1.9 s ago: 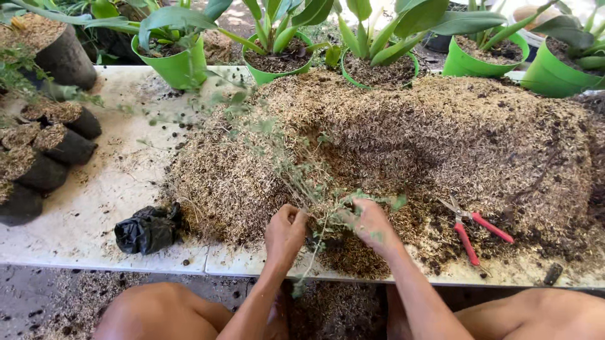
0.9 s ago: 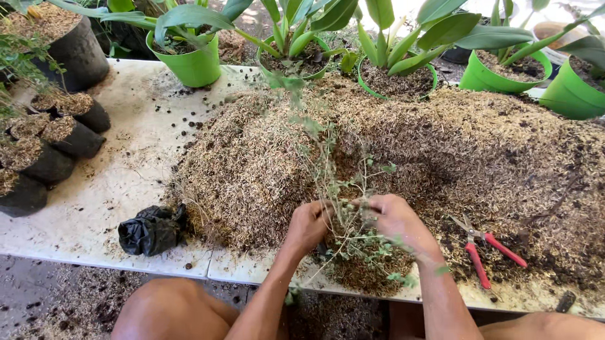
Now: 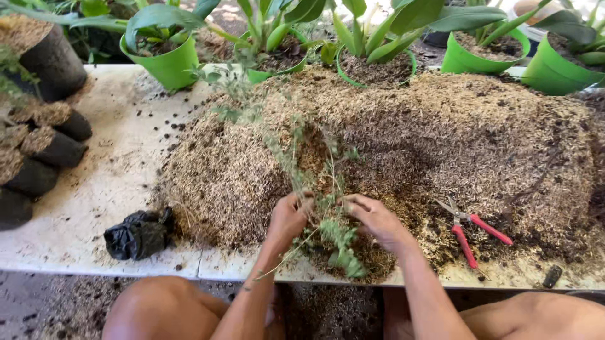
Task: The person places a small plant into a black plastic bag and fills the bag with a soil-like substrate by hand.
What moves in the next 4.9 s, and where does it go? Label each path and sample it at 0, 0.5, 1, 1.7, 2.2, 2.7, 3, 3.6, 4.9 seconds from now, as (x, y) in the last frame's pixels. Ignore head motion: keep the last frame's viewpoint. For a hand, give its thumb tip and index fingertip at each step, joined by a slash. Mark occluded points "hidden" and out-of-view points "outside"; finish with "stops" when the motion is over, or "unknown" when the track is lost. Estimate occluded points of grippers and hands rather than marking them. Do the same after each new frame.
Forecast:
left hand: (319, 208)/(313, 201) (318, 242)/(323, 258) (315, 241)/(313, 247) (324, 219)/(314, 209) (321, 214)/(312, 210) (323, 209)/(311, 221) (327, 211)/(314, 214) (325, 210)/(306, 221) (306, 211)/(300, 211)
right hand: (346, 212)/(341, 199) (331, 234)/(338, 204) (342, 217)/(344, 201) (332, 243)/(335, 209) (361, 247)/(360, 225) (350, 226)/(349, 208) (347, 215)/(342, 198) (313, 235)/(327, 198) (333, 188)/(331, 185)

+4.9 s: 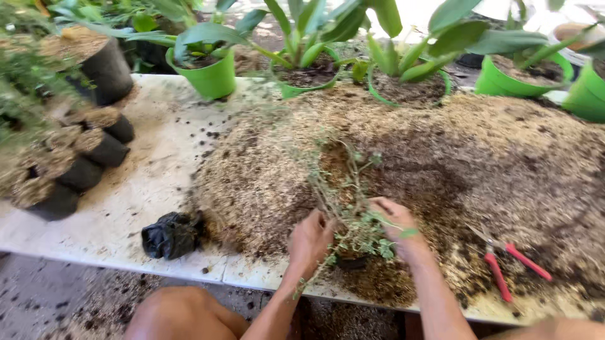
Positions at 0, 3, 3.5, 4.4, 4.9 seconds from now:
small leafy plant in a black bag: (352, 241) (115, 118) (121, 124) stops
left hand: (334, 225)/(327, 225) (113, 135)/(125, 140) (112, 155)/(110, 159) (135, 177)/(140, 167) (147, 188)/(149, 178)

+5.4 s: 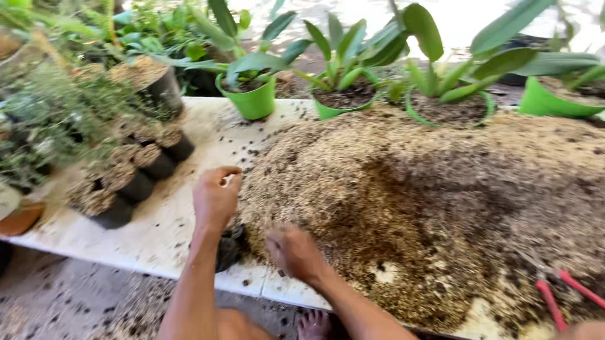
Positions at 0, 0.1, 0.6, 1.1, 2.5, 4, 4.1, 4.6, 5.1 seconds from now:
black plastic nursery bag: (227, 251) (227, 251) (227, 251) (221, 258) (404, 204) (365, 212) (361, 214) (352, 209) (248, 164)
left hand: (239, 178)/(240, 172) (247, 173)/(247, 165) (235, 189)/(236, 181) (208, 258)/(221, 238) (267, 204)/(281, 199) (348, 207)/(352, 189) (345, 204)/(351, 188) (340, 199)/(354, 186) (237, 166)/(238, 161)
right hand: (268, 243)/(270, 244) (294, 214)/(294, 214) (375, 179)/(377, 148) (384, 188)/(377, 168) (420, 191)/(421, 196) (390, 210)/(386, 208) (388, 206)/(382, 203) (366, 217)/(364, 212) (343, 227)/(343, 222)

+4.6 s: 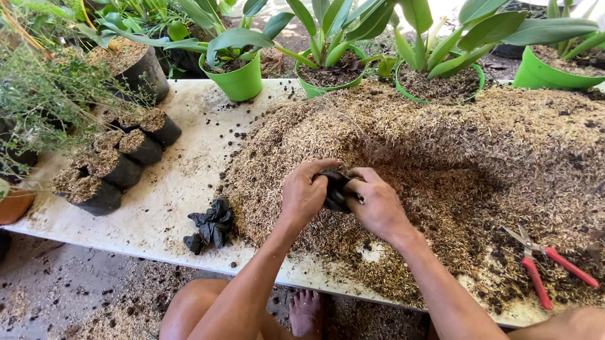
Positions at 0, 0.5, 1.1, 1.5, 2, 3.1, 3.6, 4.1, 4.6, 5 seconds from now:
black plastic nursery bag: (336, 190) (222, 147) (312, 186) (354, 212) (337, 188) (372, 192) (363, 199) (357, 200) (356, 202) (345, 204)
small crumpled black plastic piece: hidden (310, 203) (235, 246) stops
dry brown root clump: hidden hidden hidden hidden hidden outside outside outside (597, 189) (450, 209)
left hand: (319, 180)/(333, 166) (210, 148)/(212, 143) (304, 174)/(300, 181) (334, 200)/(345, 193) (315, 171)/(314, 168) (349, 175)/(348, 171) (340, 180)/(339, 176) (337, 181)/(336, 175) (336, 181)/(334, 176) (327, 187)/(328, 183)
right hand: (345, 197)/(343, 193) (323, 208)/(323, 203) (318, 188)/(303, 187) (358, 214)/(345, 209) (361, 248)/(356, 237) (535, 267)/(530, 228) (600, 212)/(599, 206) (542, 197)/(540, 186) (477, 185)/(465, 193) (482, 211)/(485, 217)

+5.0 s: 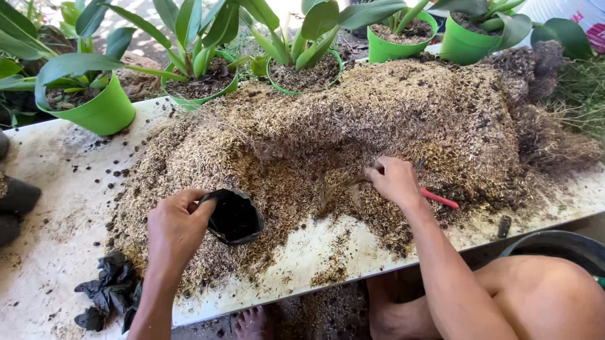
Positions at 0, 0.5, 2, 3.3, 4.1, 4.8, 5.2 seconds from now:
black plastic nursery bag: (233, 217) (236, 218) (245, 216) (243, 234) (265, 235) (269, 232) (270, 230)
red-handled pruning shears: (427, 196) (427, 196) (445, 186) (485, 208) stops
dry brown root clump: (338, 185) (318, 185) (322, 194) (322, 194) hidden hidden hidden
left hand: (215, 205)/(216, 200) (218, 209)/(219, 203) (229, 207)/(231, 201) (228, 220)/(232, 216) (250, 217)/(254, 217) (257, 213)/(258, 217) (254, 212)/(257, 215)
right hand: (365, 178)/(369, 182) (330, 189)/(316, 187) (432, 197)/(447, 177) (344, 187)/(348, 171) (324, 182)/(324, 169) (306, 187)/(309, 174) (308, 197)/(308, 191)

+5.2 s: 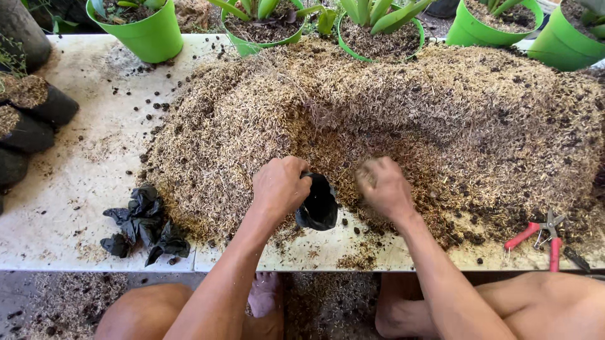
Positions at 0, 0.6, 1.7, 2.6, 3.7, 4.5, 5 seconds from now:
black plastic nursery bag: (317, 202) (315, 206) (332, 223) (323, 218) (326, 217) (317, 219) (333, 222)
left hand: (305, 179)/(306, 183) (301, 188)/(300, 191) (320, 211)/(324, 223) (309, 213)/(311, 229) (315, 208)/(311, 195) (302, 203)/(305, 194) (312, 230)/(312, 225)
right hand: (360, 177)/(360, 170) (343, 192)/(350, 181) (331, 193)/(321, 187) (340, 235)/(325, 232) (363, 167)/(356, 164) (339, 228)/(323, 218) (352, 198)/(342, 186)

